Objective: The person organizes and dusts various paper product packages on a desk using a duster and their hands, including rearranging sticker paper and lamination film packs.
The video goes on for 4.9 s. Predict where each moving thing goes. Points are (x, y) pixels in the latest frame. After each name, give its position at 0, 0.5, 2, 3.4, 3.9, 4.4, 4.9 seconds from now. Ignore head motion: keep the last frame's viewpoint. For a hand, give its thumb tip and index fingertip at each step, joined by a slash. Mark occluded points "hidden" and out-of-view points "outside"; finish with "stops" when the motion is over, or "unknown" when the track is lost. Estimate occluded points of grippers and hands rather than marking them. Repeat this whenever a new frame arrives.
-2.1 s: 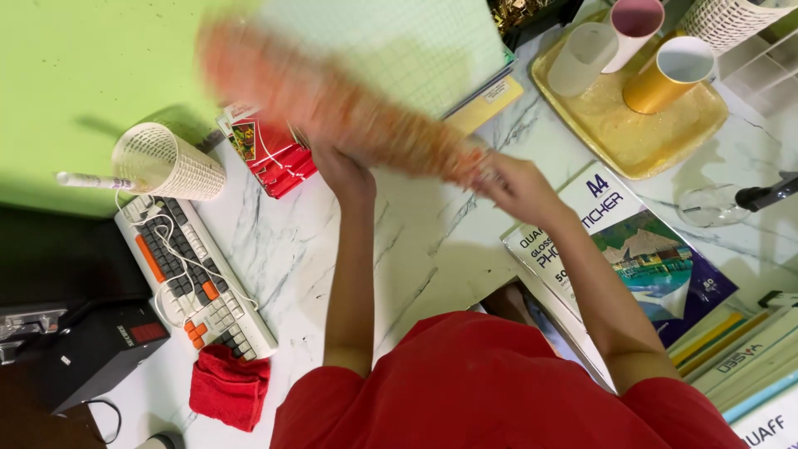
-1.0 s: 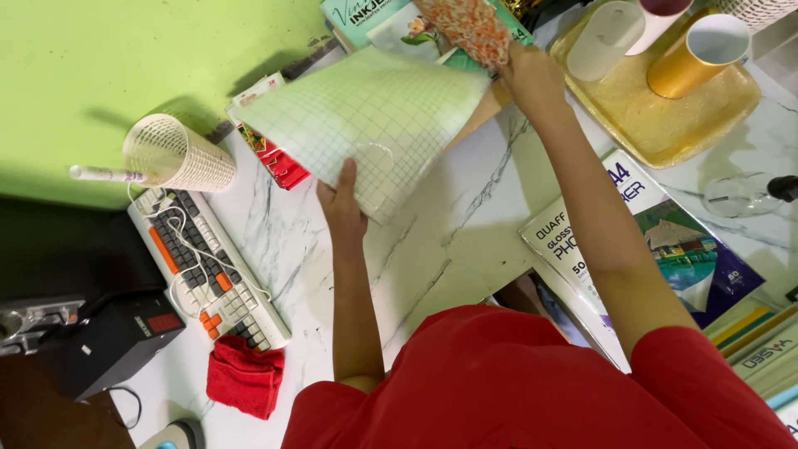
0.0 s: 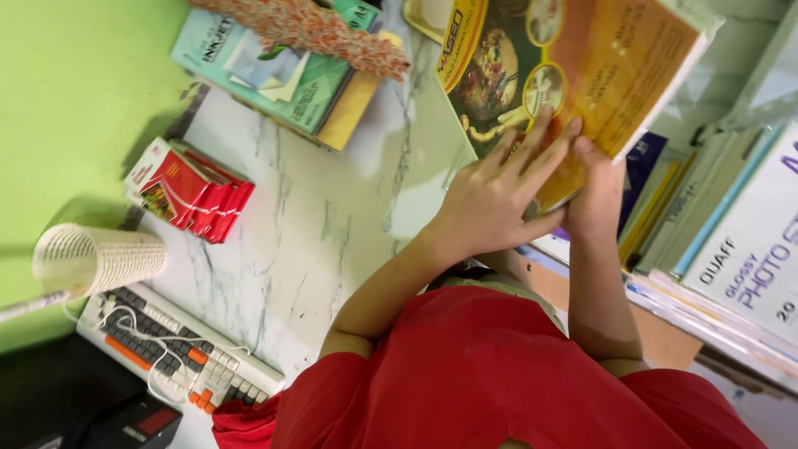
orange and white fluffy duster: (297, 25) (297, 25) (297, 25) outside outside (293, 149) (291, 126)
orange Yasen laminating film pack with grid backing: (567, 81) (619, 155) (556, 155) stops
green Quaff inkjet sticker pack: (277, 60) (277, 60) (277, 60) (277, 60) (306, 32) (287, 69) (278, 81)
left hand: (561, 208)/(563, 131) (485, 124)/(485, 117) (455, 141)/(457, 128) (367, 72)/(327, 35) (351, 93)/(339, 62) (279, 153)/(283, 138) (268, 162)/(277, 138)
right hand: (579, 149)/(579, 110) (676, 187)/(658, 170) (447, 118)/(441, 79) (436, 30)/outside (457, 45)/(456, 13) (406, 133)/(375, 111) (375, 125)/(352, 106)

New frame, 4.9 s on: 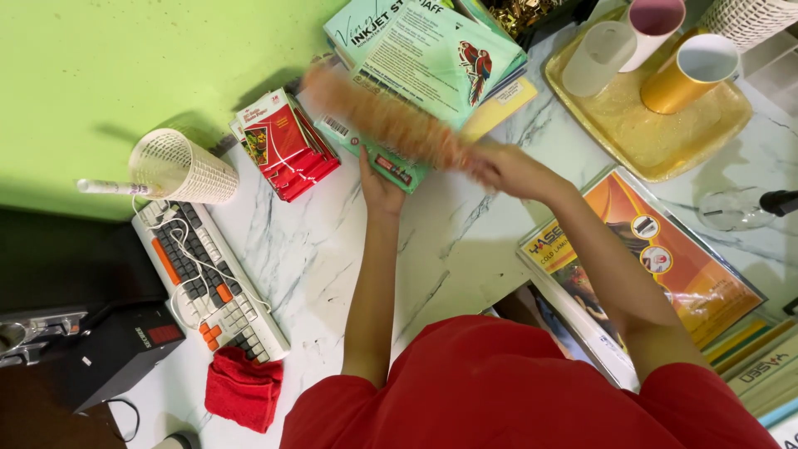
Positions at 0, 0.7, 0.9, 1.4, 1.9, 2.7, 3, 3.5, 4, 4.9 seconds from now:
orange and white fluffy duster: (397, 125) (433, 31) (425, 24) (468, 36) (468, 36) (468, 36) (468, 36) (468, 36) (444, 48) (565, 37)
green Quaff inkjet sticker pack: (414, 85) (327, 115) (346, 123) (642, 103) (797, 269) (699, 276) (694, 271) (672, 260) stops
left hand: (363, 149)/(379, 130) (336, 147)/(330, 132) (373, 157)/(369, 146) (601, 236)/(611, 163) (636, 219)/(635, 189) (594, 224)/(594, 208) (584, 231)/(589, 207) (551, 174)/(562, 160) (462, 140)/(448, 111) (494, 119)/(471, 81)
right hand: (483, 159)/(469, 133) (471, 88)/(477, 61) (453, 116)/(457, 69) (577, 225)/(596, 160) outside (684, 320)/(724, 306) (650, 307)/(685, 288) (577, 186)/(591, 151) (487, 120)/(491, 90) (591, 102)/(597, 83)

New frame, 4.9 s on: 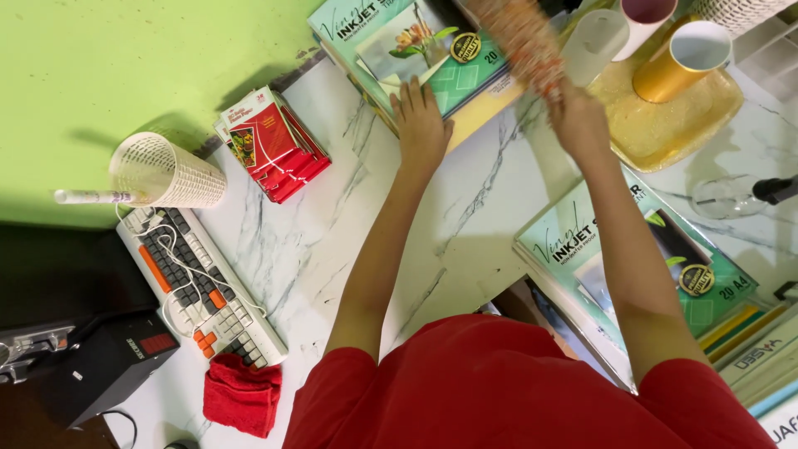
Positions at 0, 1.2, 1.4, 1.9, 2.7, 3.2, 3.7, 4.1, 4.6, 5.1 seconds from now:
orange and white fluffy duster: (521, 35) (356, 113) (387, 134) (381, 160) (406, 30) stops
green Quaff inkjet sticker pack: (411, 45) (387, 56) (395, 76) (393, 70) (295, 127) (531, 98) (653, 241) (631, 271) (658, 267) (664, 266)
left hand: (453, 123)/(425, 86) (321, 143)/(328, 131) (347, 155)/(352, 146) (340, 152)/(353, 137) (316, 171)/(306, 152) (532, 246)/(542, 168) (541, 196)/(547, 180) (551, 212)/(556, 197) (577, 211)/(584, 193) (568, 210)/(581, 197)
right hand: (547, 103)/(552, 84) (476, 169)/(463, 145) (484, 158)/(469, 139) (481, 173)/(460, 158) (445, 112)/(452, 70) (502, 185)/(511, 142) (692, 289)/(685, 255) (699, 321)/(695, 307) (655, 310)/(691, 287) (578, 262)/(599, 231)

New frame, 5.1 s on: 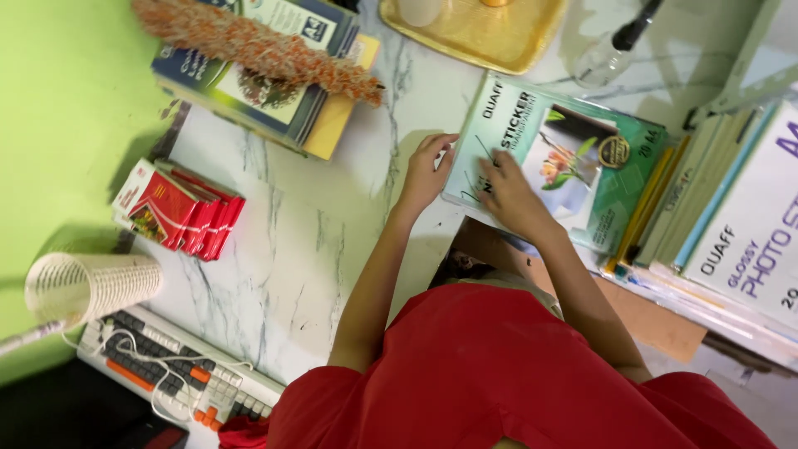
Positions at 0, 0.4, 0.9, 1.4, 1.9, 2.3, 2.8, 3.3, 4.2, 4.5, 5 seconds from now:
orange and white fluffy duster: (256, 47) (272, 57) (244, 126) (341, 1) (356, 2) (358, 3) (345, 14) (363, 18) (271, 106) (257, 117) (247, 68)
green Quaff inkjet sticker pack: (555, 160) (525, 163) stops
blue Quaff glitter laminating film pack: (256, 62) (256, 62) (256, 62) (256, 62) (251, 69) (260, 76) (255, 83) (215, 90) (283, 110) (263, 134) (211, 200)
left hand: (450, 151)/(454, 134) (305, 130)/(299, 116) (295, 147)/(282, 141) (310, 121)/(284, 99) (299, 111)/(290, 96) (309, 122)/(302, 109) (297, 125)/(286, 101) (203, 123)/(209, 101) (246, 186)/(256, 165) (233, 212)/(242, 190) (212, 259)/(203, 246)
right hand: (483, 192)/(486, 156) (343, 110)/(328, 73) (317, 134)/(299, 111) (366, 44)/(356, 14) (384, 45)/(373, 15) (389, 51)/(378, 20) (389, 65)/(380, 37) (390, 67)/(383, 38) (353, 149)/(337, 132) (351, 131)/(329, 115) (285, 103)/(263, 63)

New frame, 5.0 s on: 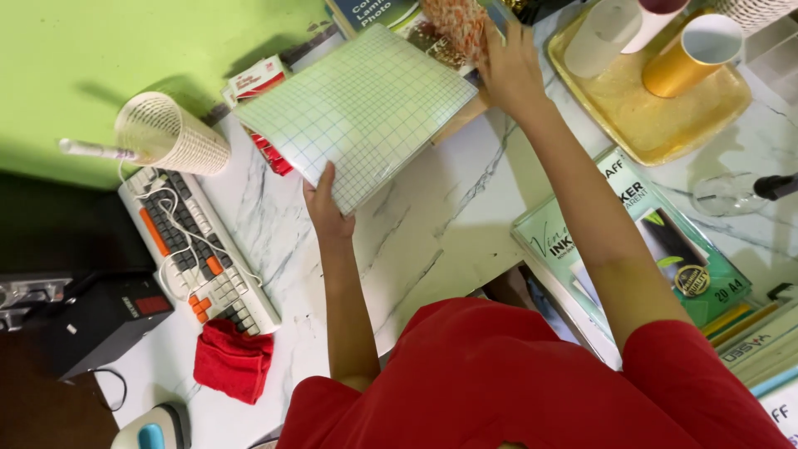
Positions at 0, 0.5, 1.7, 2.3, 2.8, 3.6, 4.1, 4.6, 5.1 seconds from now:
orange and white fluffy duster: (454, 19) (493, 14) (493, 14) (493, 14) (493, 14) (493, 14) (493, 14) (493, 14) (500, 77)
blue Quaff glitter laminating film pack: (355, 115) (384, 117) (654, 240) (644, 249) (655, 253) (591, 196) (510, 197) (541, 187) (541, 187)
blue Quaff glitter laminating film pack: hidden hidden (716, 185) (711, 210) (728, 218) (694, 268) (640, 240) (518, 194) (473, 196)
left hand: (330, 167)/(325, 151) (412, 201)/(389, 158) (598, 187)/(606, 164) (609, 195)/(610, 180) (614, 186)/(606, 181) (583, 162)/(594, 149) (456, 174)/(455, 150) (456, 193)/(463, 177) (412, 208)/(411, 198)
right hand: (477, 70)/(487, 24) (359, 181)/(359, 115) (715, 289)/(744, 285) (656, 285)/(701, 277) (585, 274)/(619, 236) (647, 255)/(658, 239) (603, 236)/(609, 218) (510, 122)/(505, 113) (510, 96)/(512, 72)

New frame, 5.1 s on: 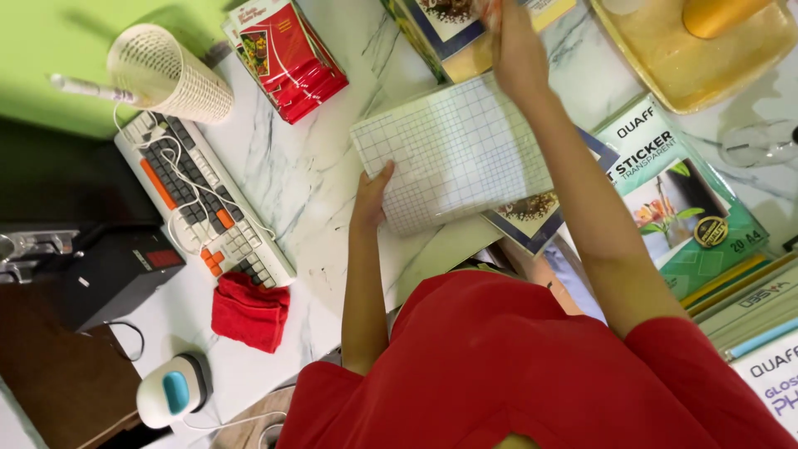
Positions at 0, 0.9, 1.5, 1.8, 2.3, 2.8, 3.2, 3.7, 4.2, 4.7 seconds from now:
orange and white fluffy duster: (489, 12) (335, 242) (410, 136) (417, 131) (419, 120) (419, 120) (419, 120) (419, 120) (419, 120) (446, 147)
blue Quaff glitter laminating film pack: (536, 212) (536, 212) (536, 212) (536, 212) (536, 212) (536, 212) (536, 212) (635, 161) (534, 105) (350, 161)
blue Quaff glitter laminating film pack: (455, 152) (349, 190) (329, 205) (327, 218) (572, 213) (674, 195) (698, 210) (697, 198) stops
left hand: (389, 163)/(391, 152) (275, 259)/(295, 233) (278, 240)/(275, 224) (301, 243)/(296, 223) (503, 290)/(555, 287) (630, 175)/(678, 196) (619, 182)/(650, 129) (576, 216)/(579, 175) (426, 151)/(435, 121) (332, 236)/(339, 221)
right hand: (499, 36)/(502, 5) (441, 247)/(424, 235) (462, 222)/(459, 192) (446, 198)/(449, 166) (601, 217)/(712, 206) (705, 259)/(701, 265) (690, 254)/(695, 210) (655, 246)/(682, 201) (585, 216)/(608, 186) (457, 182)/(466, 156)

